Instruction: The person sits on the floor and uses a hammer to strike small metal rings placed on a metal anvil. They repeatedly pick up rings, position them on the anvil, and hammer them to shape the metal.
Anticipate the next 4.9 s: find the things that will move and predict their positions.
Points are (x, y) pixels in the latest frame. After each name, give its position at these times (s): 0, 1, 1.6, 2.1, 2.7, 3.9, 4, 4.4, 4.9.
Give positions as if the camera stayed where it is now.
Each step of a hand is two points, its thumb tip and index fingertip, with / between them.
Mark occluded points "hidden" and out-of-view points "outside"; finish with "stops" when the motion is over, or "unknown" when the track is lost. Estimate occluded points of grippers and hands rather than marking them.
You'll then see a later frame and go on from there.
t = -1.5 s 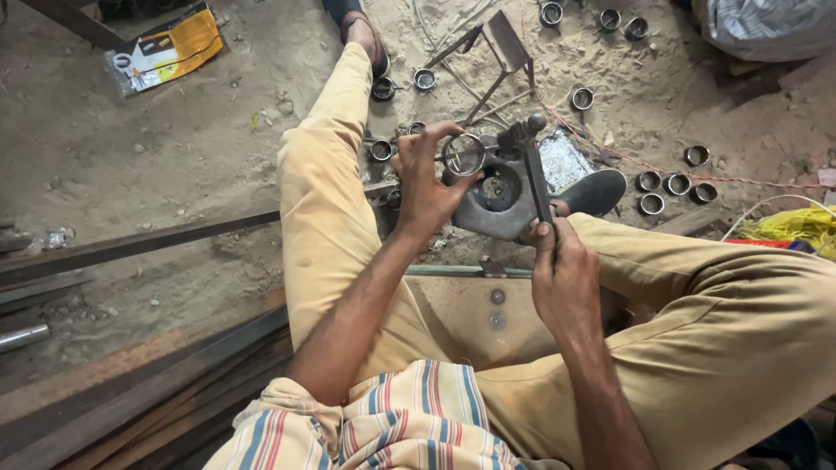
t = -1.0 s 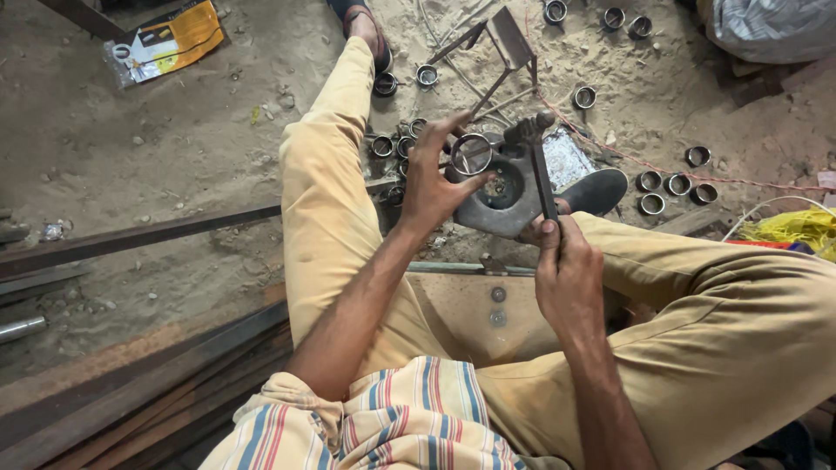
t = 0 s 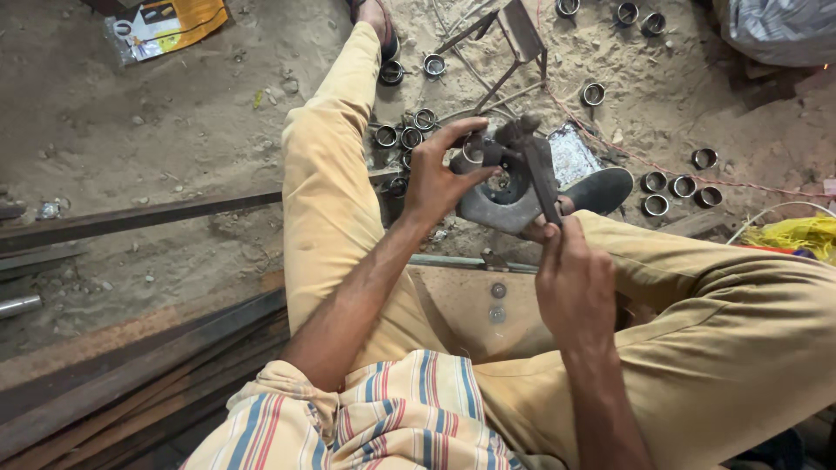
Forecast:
ball-peen hammer: (539, 179) (540, 173) (555, 167) (570, 164) (565, 165) (554, 168) (556, 168) (556, 165) (547, 170)
metal ring with a rod through it: (479, 150) (477, 153) (478, 144) (459, 128) (467, 132) (465, 127) (461, 114) (459, 132) (465, 132)
left hand: (498, 175)/(485, 120) (499, 172)/(485, 116) (494, 166)/(477, 115) (484, 145)/(456, 98) (491, 154)/(461, 97) (495, 144)/(469, 94) (461, 121)/(459, 88) (430, 117)/(481, 102) (442, 126)/(479, 100)
right hand: (556, 227)/(558, 211) (550, 222)/(552, 216) (558, 218)/(557, 223) (565, 213)/(550, 223) (565, 215)/(550, 232) (554, 214)/(551, 236) (554, 212)/(554, 236) (556, 211)/(551, 230) (552, 215)/(541, 224)

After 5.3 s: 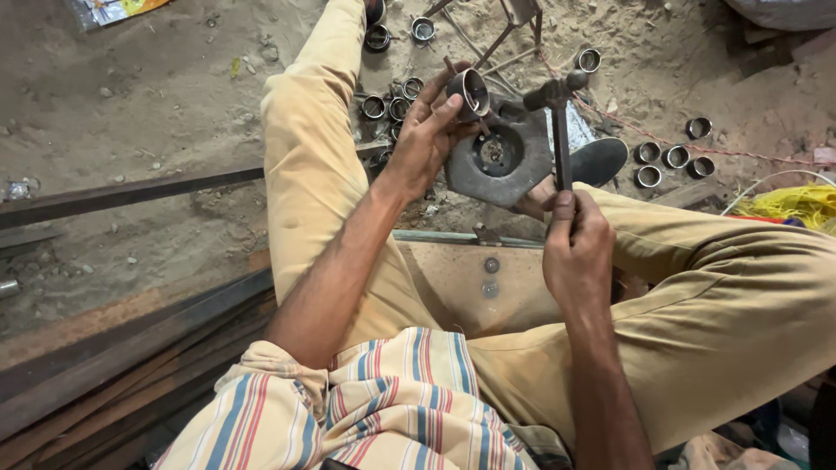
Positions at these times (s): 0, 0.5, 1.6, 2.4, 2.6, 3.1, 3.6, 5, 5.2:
ball-peen hammer: (560, 144) (542, 148) (553, 134) (531, 145) (529, 149) (547, 138) (539, 137) (524, 146) (517, 147)
metal ring with a rod through it: (469, 95) (467, 103) (472, 112) (475, 117) (474, 118) (464, 101) (472, 112) (461, 129) (459, 128)
left hand: (458, 100)/(465, 67) (464, 119)/(467, 74) (481, 138)/(480, 87) (483, 142)/(485, 90) (482, 144)/(487, 91) (437, 97)/(463, 80) (440, 95)/(481, 91) (462, 110)/(455, 116) (448, 100)/(448, 108)
right hand: (563, 193)/(550, 207) (547, 192)/(537, 203) (556, 183)/(548, 188) (537, 194)/(544, 170) (535, 195)/(544, 169) (550, 183)/(541, 195) (544, 185)/(533, 193) (535, 192)/(530, 182) (533, 194)/(527, 186)

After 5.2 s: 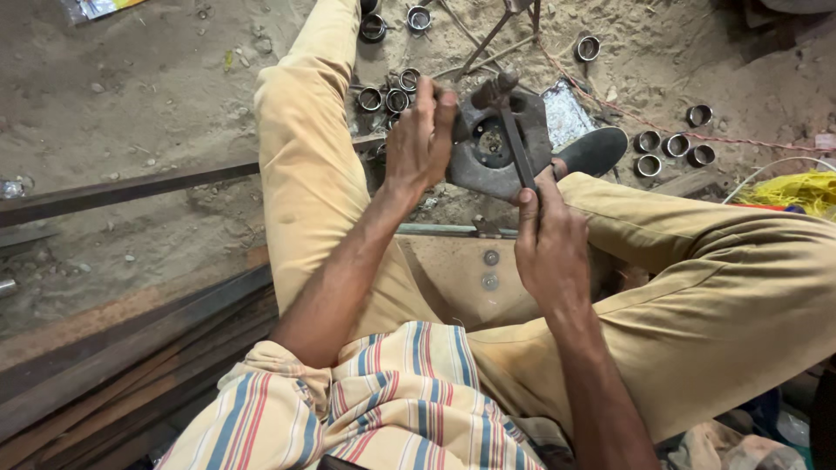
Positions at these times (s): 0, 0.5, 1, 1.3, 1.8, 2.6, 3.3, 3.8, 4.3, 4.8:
ball-peen hammer: (515, 141) (509, 146) (505, 148) (500, 151) (511, 148) (519, 145) (524, 144) (524, 146) (527, 146) (529, 139)
metal ring with a rod through it: (456, 123) (453, 122) (453, 122) (450, 123) (450, 120) (462, 126) (469, 129) (467, 125) (471, 130) (466, 124)
left hand: (444, 93)/(445, 103) (452, 94)/(446, 102) (445, 92)/(440, 108) (447, 92)/(438, 104) (455, 99)/(446, 106) (458, 153)/(448, 106) (471, 150)/(454, 110) (467, 141)/(450, 112) (470, 158)/(465, 110) (461, 150)/(460, 102)
right hand: (530, 189)/(525, 181) (524, 201)/(536, 171) (518, 201)/(532, 171) (515, 202)/(520, 191) (523, 196)/(526, 180) (530, 198)/(542, 171) (534, 197)/(544, 172) (533, 196)/(545, 169) (536, 192)/(542, 170) (538, 190)/(540, 170)

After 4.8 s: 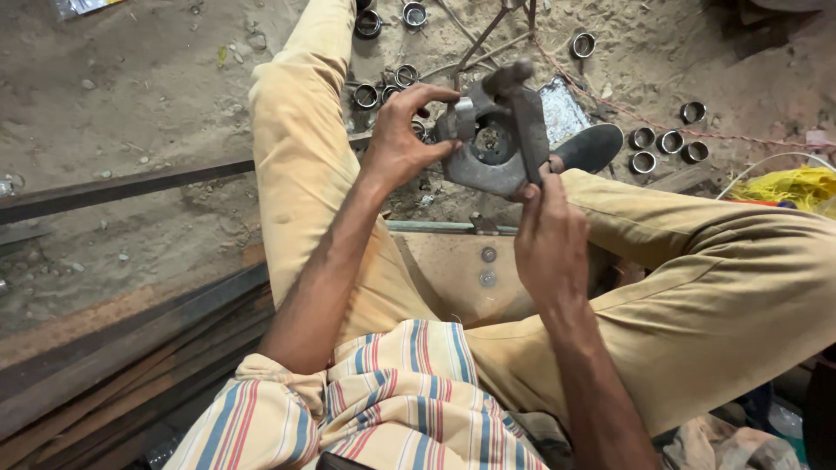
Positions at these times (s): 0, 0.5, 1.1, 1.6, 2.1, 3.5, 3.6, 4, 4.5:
ball-peen hammer: (525, 133) (536, 133) (537, 133) (527, 135) (539, 131) (526, 116) (511, 129) (515, 131) (516, 134)
left hand: (457, 145)/(455, 96) (460, 140)/(456, 96) (458, 117)/(446, 93) (460, 134)/(453, 88) (460, 143)/(452, 98) (465, 160)/(459, 106) (464, 161)/(458, 107) (465, 146)/(458, 98) (465, 130)/(453, 95)
right hand: (534, 184)/(537, 165) (537, 185)/(535, 171) (538, 184)/(534, 169) (535, 187)/(539, 160) (539, 183)/(533, 182) (528, 167)/(538, 160) (522, 173)/(523, 181) (526, 175)/(524, 180) (529, 183)/(528, 175)

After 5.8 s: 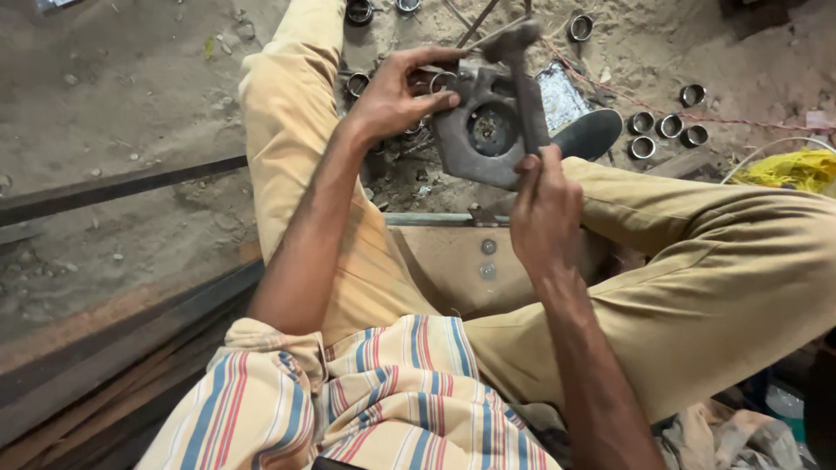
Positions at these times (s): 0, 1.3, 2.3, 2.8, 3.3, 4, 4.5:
ball-peen hammer: (525, 102) (520, 112) (520, 119) (517, 115) (520, 115) (512, 123) (530, 113)
metal ring with a rod through it: (452, 86) (458, 83) (461, 92) (465, 91) (467, 91) (471, 81) (470, 97)
left hand: (458, 103)/(465, 54) (463, 62)/(463, 78) (455, 82)/(461, 75) (458, 87)/(461, 88) (458, 85)/(462, 89) (463, 76)/(461, 90) (464, 88)/(464, 90)
right hand: (528, 156)/(523, 168) (526, 166)/(524, 164) (521, 168)/(532, 155) (520, 171)/(523, 155) (522, 170)/(534, 149) (515, 175)/(517, 179) (532, 160)/(526, 165)

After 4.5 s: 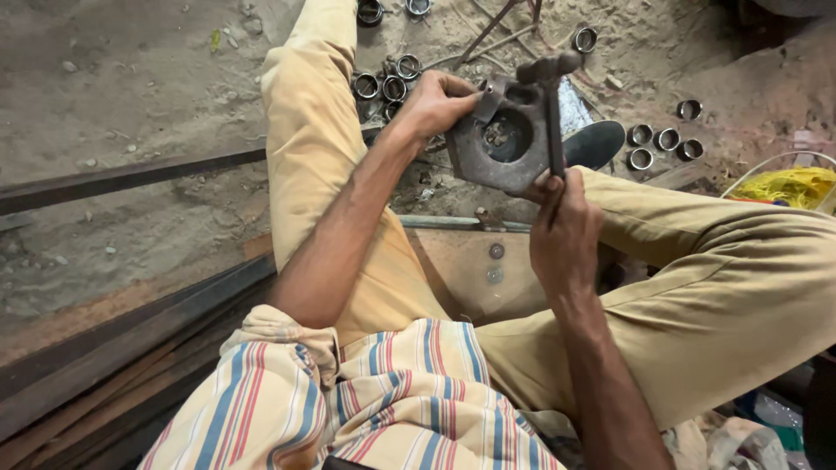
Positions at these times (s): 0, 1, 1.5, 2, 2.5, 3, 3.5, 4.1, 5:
ball-peen hammer: (553, 124) (562, 131) (536, 137) (547, 132) (543, 127) (564, 114) (539, 131) (536, 131) (542, 146)
metal ring with a rod through it: (486, 104) (470, 90) (446, 84) (452, 86) (477, 95) (478, 99) (477, 98) (477, 93) (459, 58)
left hand: (481, 96)/(480, 98) (470, 93)/(478, 99) (439, 73)/(473, 72) (461, 84)/(469, 70) (466, 96)/(475, 83) (467, 101)/(472, 89) (468, 99)/(476, 84) (466, 96)/(473, 82) (450, 66)/(452, 63)
right hand: (552, 171)/(545, 175) (564, 179)/(544, 193) (544, 180)/(531, 193) (553, 180)/(549, 164) (548, 179)/(543, 188) (555, 177)/(557, 174) (541, 178)/(549, 180) (537, 180)/(543, 182) (542, 190)/(557, 169)

